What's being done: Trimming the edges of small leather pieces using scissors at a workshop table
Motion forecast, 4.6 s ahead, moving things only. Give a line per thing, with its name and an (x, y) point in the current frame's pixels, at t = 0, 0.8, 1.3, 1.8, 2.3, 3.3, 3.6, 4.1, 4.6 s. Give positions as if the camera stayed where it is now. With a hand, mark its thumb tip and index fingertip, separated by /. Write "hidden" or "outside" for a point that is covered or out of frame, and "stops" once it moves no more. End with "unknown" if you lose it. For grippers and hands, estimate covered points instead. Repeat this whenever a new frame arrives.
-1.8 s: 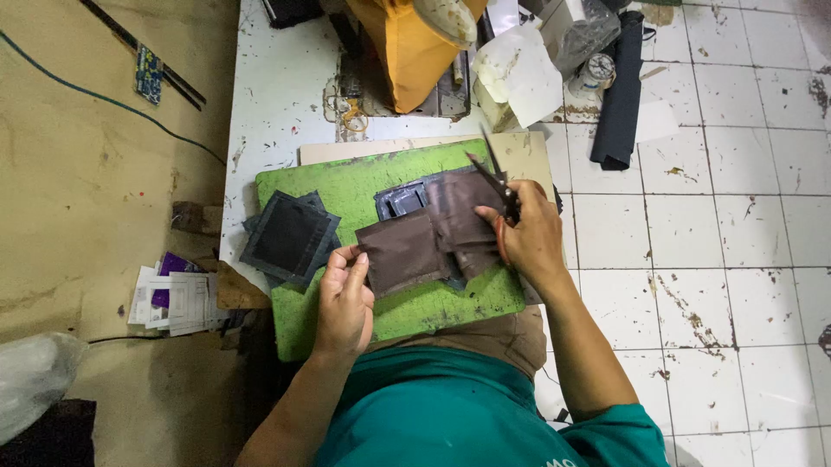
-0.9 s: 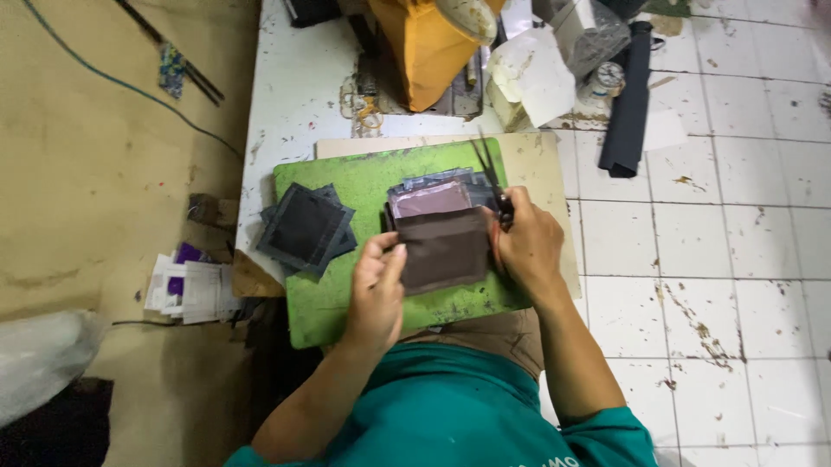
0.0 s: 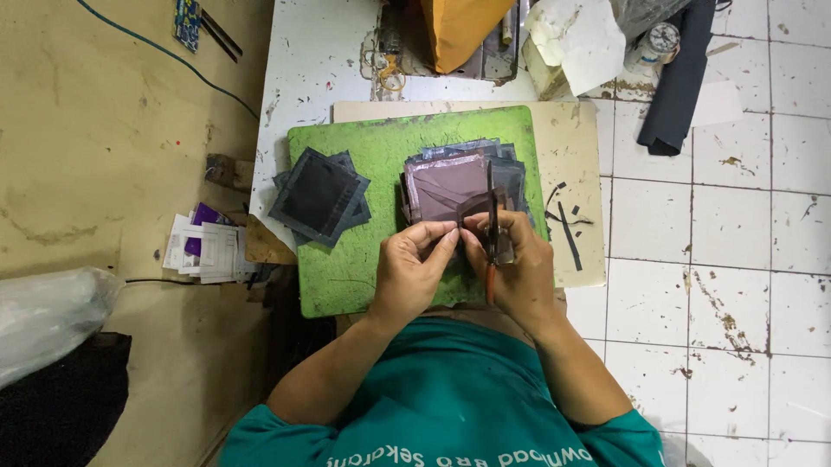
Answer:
scissors with orange-brown handles: (492, 236) (491, 237) (499, 232) (502, 230) (494, 244) (483, 316) (480, 308) (478, 301) (482, 300)
dark brown leather square: (475, 231) (476, 229) (480, 230) (482, 230) (480, 236) (494, 229) (498, 230) (507, 231) (509, 231)
left hand: (461, 233)/(463, 223) (456, 234)/(461, 226) (460, 233)/(464, 229) (460, 232)/(469, 233) (462, 232)/(468, 231) (447, 221)/(453, 226) (453, 225)/(458, 228) (454, 226)/(462, 229) (460, 228)/(468, 227)
right hand: (462, 232)/(480, 229) (465, 233)/(476, 232) (474, 229)/(483, 224) (478, 233)/(486, 221) (477, 237)/(486, 233) (511, 317)/(463, 334) (507, 306)/(459, 326) (506, 306)/(455, 318) (499, 306)/(461, 314)

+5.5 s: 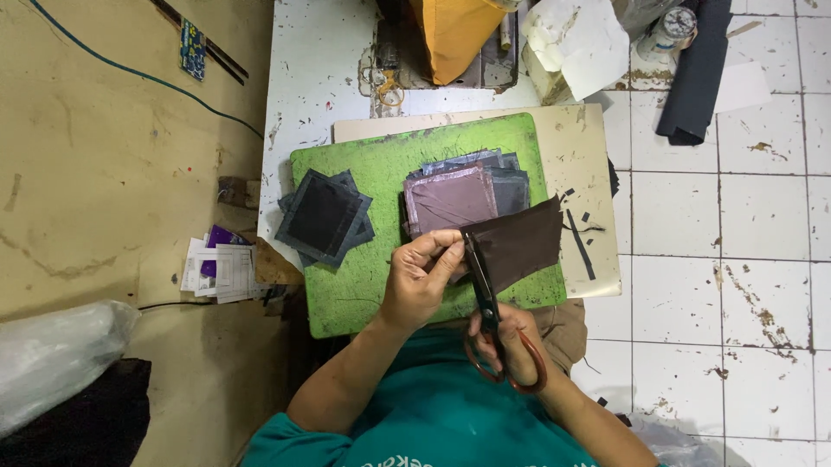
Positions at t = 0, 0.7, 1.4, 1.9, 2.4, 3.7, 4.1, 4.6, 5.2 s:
scissors with orange-brown handles: (490, 315) (528, 306) (528, 324) (566, 327) (526, 319) (486, 320) (493, 306) (492, 318) (494, 338)
dark brown leather square: (513, 245) (479, 240) (476, 232) (476, 232) (480, 243) (487, 241) (493, 243) (482, 239) (488, 234)
left hand: (462, 248)/(472, 241) (439, 233)/(445, 235) (535, 256)/(533, 233) (550, 215)/(528, 222) (432, 224)/(434, 228) (451, 237)/(456, 245) (457, 238)/(460, 243) (437, 245)/(438, 234) (451, 259)/(448, 244)
right hand: (507, 318)/(468, 334) (557, 306)/(508, 327) (567, 322)/(505, 347) (604, 331)/(546, 348) (551, 312)/(509, 337) (512, 312)/(466, 346) (525, 304)/(472, 326) (517, 312)/(473, 337) (528, 336)/(476, 365)

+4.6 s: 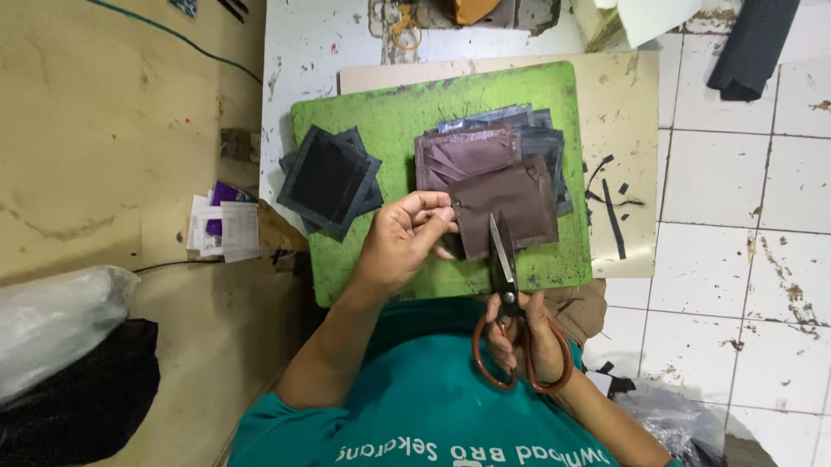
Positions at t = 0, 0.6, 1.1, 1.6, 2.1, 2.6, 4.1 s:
scissors with orange-brown handles: (509, 300) (509, 322) (507, 322) (512, 324) stops
dark brown leather square: (504, 210) (510, 206) (521, 207) (522, 201) (516, 189) (519, 185) (514, 181)
left hand: (453, 218)/(454, 205) (467, 235)/(465, 216) (481, 237)/(476, 223) (485, 233)/(480, 219) (481, 222)/(476, 207) (495, 233)/(487, 223) (494, 236)/(486, 222)
right hand: (537, 295)/(486, 318) (548, 324)/(488, 348) (545, 320)/(484, 343) (547, 325)/(488, 346) (550, 326)/(489, 344) stops

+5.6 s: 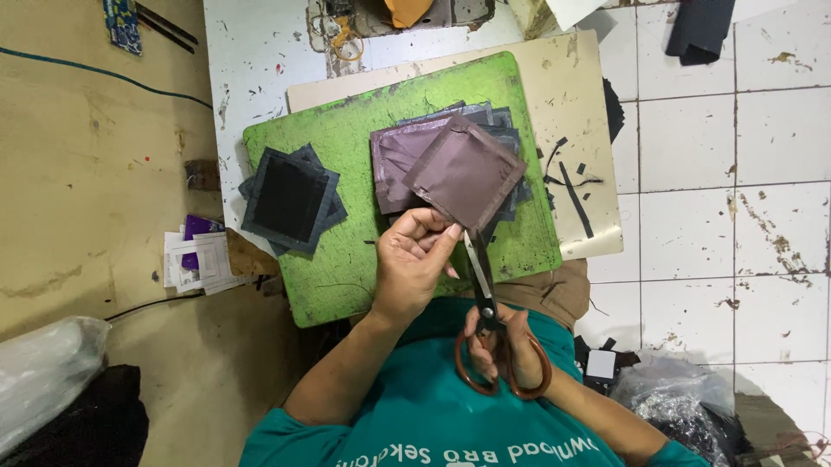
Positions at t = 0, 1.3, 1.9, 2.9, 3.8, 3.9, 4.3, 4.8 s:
scissors with orange-brown handles: (487, 313) (483, 315) (478, 309) (474, 302) stops
dark brown leather square: (466, 174) (445, 188) (442, 186) (453, 193) (462, 200) stops
left hand: (458, 230)/(451, 225) (428, 239)/(423, 232) (424, 234)/(425, 225) (433, 249)/(439, 238) (429, 241)/(432, 246) (428, 242)/(431, 247) (430, 243)/(430, 250) (425, 233)/(429, 241)
right hand: (521, 313)/(467, 334) (513, 318)/(469, 335) (511, 304)/(458, 326) (495, 297)/(455, 323) (498, 298)/(452, 324) (503, 299)/(456, 326) (490, 297)/(451, 320) (491, 300)/(456, 323)

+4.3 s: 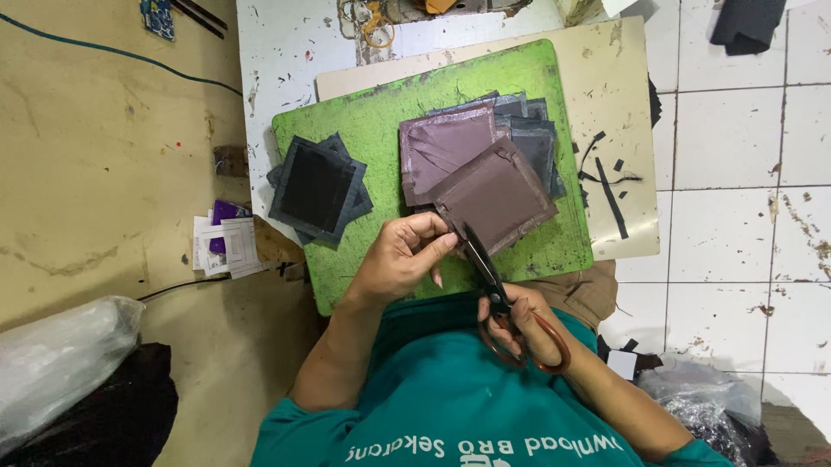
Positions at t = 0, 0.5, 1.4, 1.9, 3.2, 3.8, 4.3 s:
scissors with orange-brown handles: (497, 298) (498, 299) (501, 302) (514, 327) (505, 305) stops
dark brown leather square: (493, 198) (494, 198) (505, 207) (503, 216) (512, 218) stops
left hand: (456, 237)/(456, 244) (451, 227)/(455, 234) (465, 237)/(469, 241) (462, 238)/(463, 250) (460, 226)/(469, 229) (460, 224)/(467, 229) (463, 226)/(465, 235)
right hand: (517, 295)/(474, 315) (518, 298)/(479, 319) (529, 308)/(476, 317) (547, 333)/(500, 353) (547, 298)/(482, 319) (544, 297)/(480, 320) (531, 296)/(475, 313)

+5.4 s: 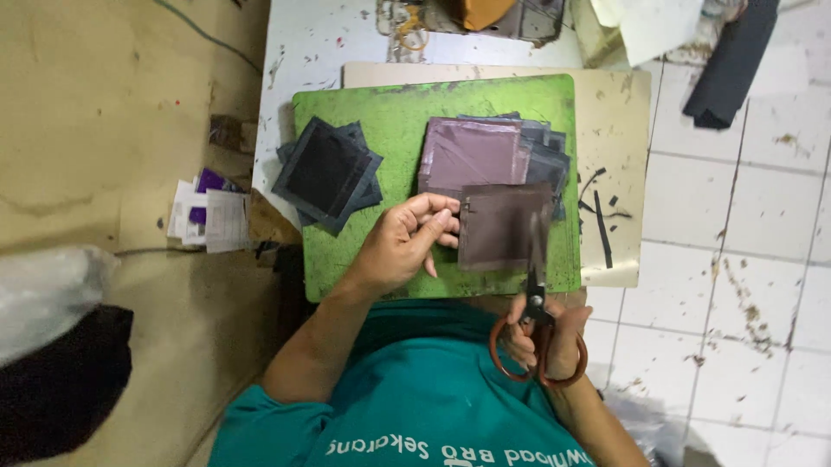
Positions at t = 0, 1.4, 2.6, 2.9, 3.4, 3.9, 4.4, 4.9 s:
scissors with orange-brown handles: (535, 302) (540, 307) (520, 308) (519, 309) (516, 309) (517, 310) (519, 309) (545, 261)
dark brown leather square: (504, 227) (493, 235) (501, 228) (500, 229) (499, 229) (503, 231) (506, 237) (520, 256)
left hand: (445, 216)/(459, 211) (436, 201)/(441, 206) (456, 210)/(460, 215) (459, 215)/(461, 213) (454, 214)/(460, 214) (462, 221)/(465, 214) (467, 229)/(475, 215) (505, 261)/(516, 249)
right hand: (594, 308)/(506, 316) (570, 308)/(512, 321) (541, 310)/(494, 322) (539, 309)/(493, 323) (538, 312)/(492, 323) (539, 314)/(492, 325) (541, 314)/(493, 323) (516, 259)/(514, 266)

